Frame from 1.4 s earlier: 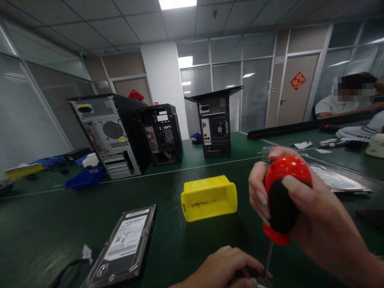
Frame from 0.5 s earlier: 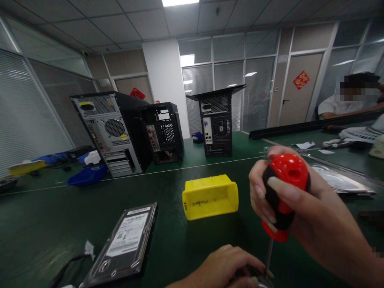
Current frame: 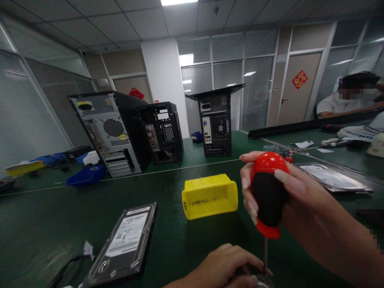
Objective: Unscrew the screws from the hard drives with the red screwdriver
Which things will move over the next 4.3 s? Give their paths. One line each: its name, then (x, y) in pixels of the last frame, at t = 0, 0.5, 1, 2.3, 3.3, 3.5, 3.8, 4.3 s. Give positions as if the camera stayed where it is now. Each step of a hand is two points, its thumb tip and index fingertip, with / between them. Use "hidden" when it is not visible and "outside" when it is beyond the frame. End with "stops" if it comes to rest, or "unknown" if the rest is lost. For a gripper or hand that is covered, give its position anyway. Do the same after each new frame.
red and black screwdriver: (269, 203) (280, 204) (271, 201) (284, 208) (281, 204) (281, 204) (279, 204) (283, 205)
left hand: (261, 284)/(267, 274) (262, 287)/(267, 274) outside/(265, 274) outside/(266, 274) outside/(267, 273) outside/(265, 273) outside/(266, 273) outside/(268, 279)
right hand: (271, 172)/(245, 163) (261, 175)/(258, 174) (270, 164)/(250, 164) (288, 163)/(265, 179) (293, 158)/(266, 179) (304, 149)/(261, 167) (281, 161)/(264, 175) (289, 153)/(259, 158)

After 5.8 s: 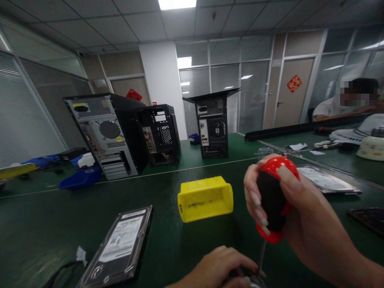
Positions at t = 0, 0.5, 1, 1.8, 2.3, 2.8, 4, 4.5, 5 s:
red and black screwdriver: (274, 206) (274, 208) (276, 203) (275, 207) (272, 213) (268, 206) (267, 206) (263, 204) (275, 231)
right hand: (268, 167)/(260, 183) (280, 164)/(265, 183) (280, 163)/(268, 180) (278, 174)/(270, 188) (274, 173)/(262, 181) (277, 158)/(256, 167) (262, 172)/(257, 181) (281, 156)/(248, 164) unknown

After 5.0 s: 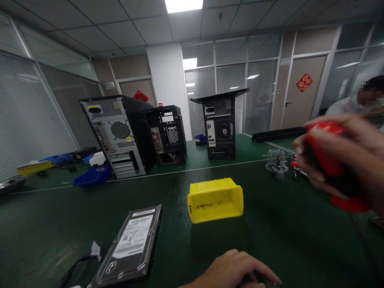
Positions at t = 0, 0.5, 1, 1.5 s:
red and black screwdriver: (294, 236) (296, 249) (267, 217) (267, 217)
left hand: outside/(275, 282) outside/(278, 281) outside/(276, 281) (238, 282)/(269, 282)

